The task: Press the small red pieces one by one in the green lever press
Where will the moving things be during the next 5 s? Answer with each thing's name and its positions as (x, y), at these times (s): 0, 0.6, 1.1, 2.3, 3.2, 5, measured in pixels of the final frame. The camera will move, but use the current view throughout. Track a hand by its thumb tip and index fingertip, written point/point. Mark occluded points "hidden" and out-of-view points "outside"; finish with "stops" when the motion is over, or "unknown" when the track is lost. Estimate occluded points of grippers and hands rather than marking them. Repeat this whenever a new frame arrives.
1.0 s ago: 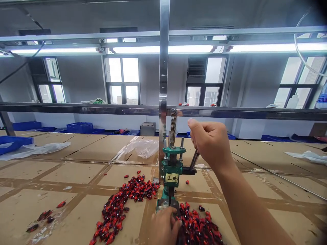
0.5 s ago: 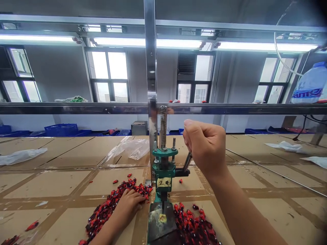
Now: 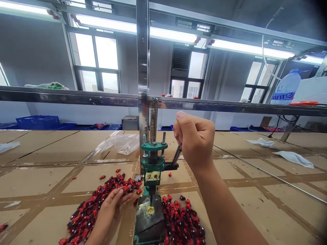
metal press lever with red grip: (177, 154) (177, 154) (175, 153) (169, 173) (171, 148) hidden
left hand: (123, 191)/(122, 189) (150, 209)/(148, 204) (153, 210)/(151, 206) (151, 215)/(151, 212) (134, 200)/(138, 198) (116, 203)/(123, 197)
right hand: (178, 112)/(182, 142) (178, 111)/(184, 142) (179, 111)/(184, 142) (176, 144)/(184, 170) (170, 104)/(173, 125) unknown

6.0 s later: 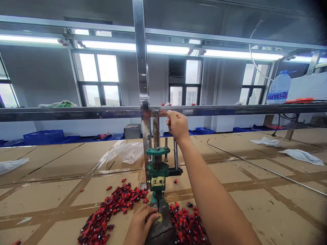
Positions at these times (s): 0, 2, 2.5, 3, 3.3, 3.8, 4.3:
metal press lever with red grip: (176, 151) hidden (177, 160) (172, 160) (172, 161) (170, 161) (168, 161)
left hand: (158, 213)/(159, 213) (158, 218)/(158, 219) (146, 215)/(143, 224) (122, 216)/(122, 222) (120, 213)/(121, 219) unknown

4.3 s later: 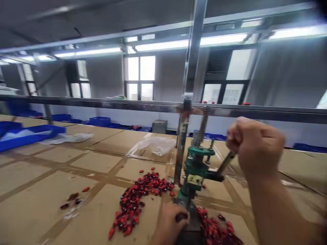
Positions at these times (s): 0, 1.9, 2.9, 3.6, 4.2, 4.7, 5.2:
metal press lever with red grip: (227, 161) (222, 157) (230, 155) (233, 156) (233, 156) (235, 172) (237, 194)
small red and black piece: (180, 217) hidden (101, 190) stops
small red and black piece: hidden hidden (154, 217) (179, 208) (184, 210) (184, 212) hidden
left hand: (193, 222)/(191, 216) (114, 196)/(115, 197) (155, 221)/(153, 217) (188, 214)/(187, 209) (192, 215)/(191, 211) (192, 216)/(191, 213) (191, 217)/(190, 217)
right hand: (243, 117)/(242, 140) (232, 116)/(237, 130) (239, 108)/(239, 128) stops

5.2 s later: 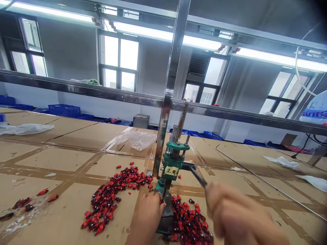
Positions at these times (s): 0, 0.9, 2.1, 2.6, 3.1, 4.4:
metal press lever with red grip: (200, 180) (201, 158) (212, 158) (207, 162) (200, 186) (207, 155)
left hand: (163, 206)/(162, 205) (117, 213)/(117, 217) (162, 202)/(160, 199) (162, 201)/(164, 200) (161, 203)/(161, 203) (122, 204)/(122, 211)
right hand: (220, 178)/(220, 210) (215, 125)/(216, 149) (220, 123)/(219, 147) (226, 145)/(228, 174) (203, 222)/(200, 241) (212, 119)/(210, 143)

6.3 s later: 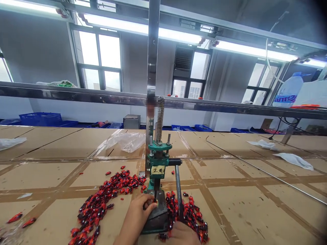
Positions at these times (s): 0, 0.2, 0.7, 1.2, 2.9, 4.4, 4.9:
metal press lever with red grip: hidden (186, 180) (186, 153) (184, 152) hidden (184, 149) (177, 185)

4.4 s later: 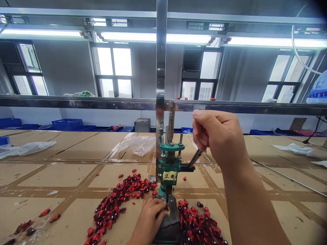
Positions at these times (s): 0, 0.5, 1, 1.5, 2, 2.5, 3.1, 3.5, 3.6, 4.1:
metal press lever with red grip: (196, 157) (190, 199) (191, 180) (188, 162) (187, 160) (202, 159) (199, 156) (196, 158) (190, 165) (197, 185)
small red and black piece: hidden hidden hidden hidden hidden (143, 224) (163, 207) stops
left hand: (165, 210)/(169, 208) (165, 213)/(168, 208) (168, 213)/(167, 215) outside/(112, 237) (119, 242)/outside (144, 229)/(146, 225) (166, 209)/(164, 208) (166, 209)/(165, 207) (165, 210)/(165, 207) (163, 209)/(163, 209)
right hand: (194, 113)/(199, 137) (181, 197)/(188, 217) (197, 177)/(203, 209) (193, 120)/(195, 140) (193, 118)/(197, 141) (194, 113)/(198, 139) (197, 114)/(201, 140) (198, 115)/(202, 141) (198, 151)/(204, 180) (205, 186)/(201, 210)

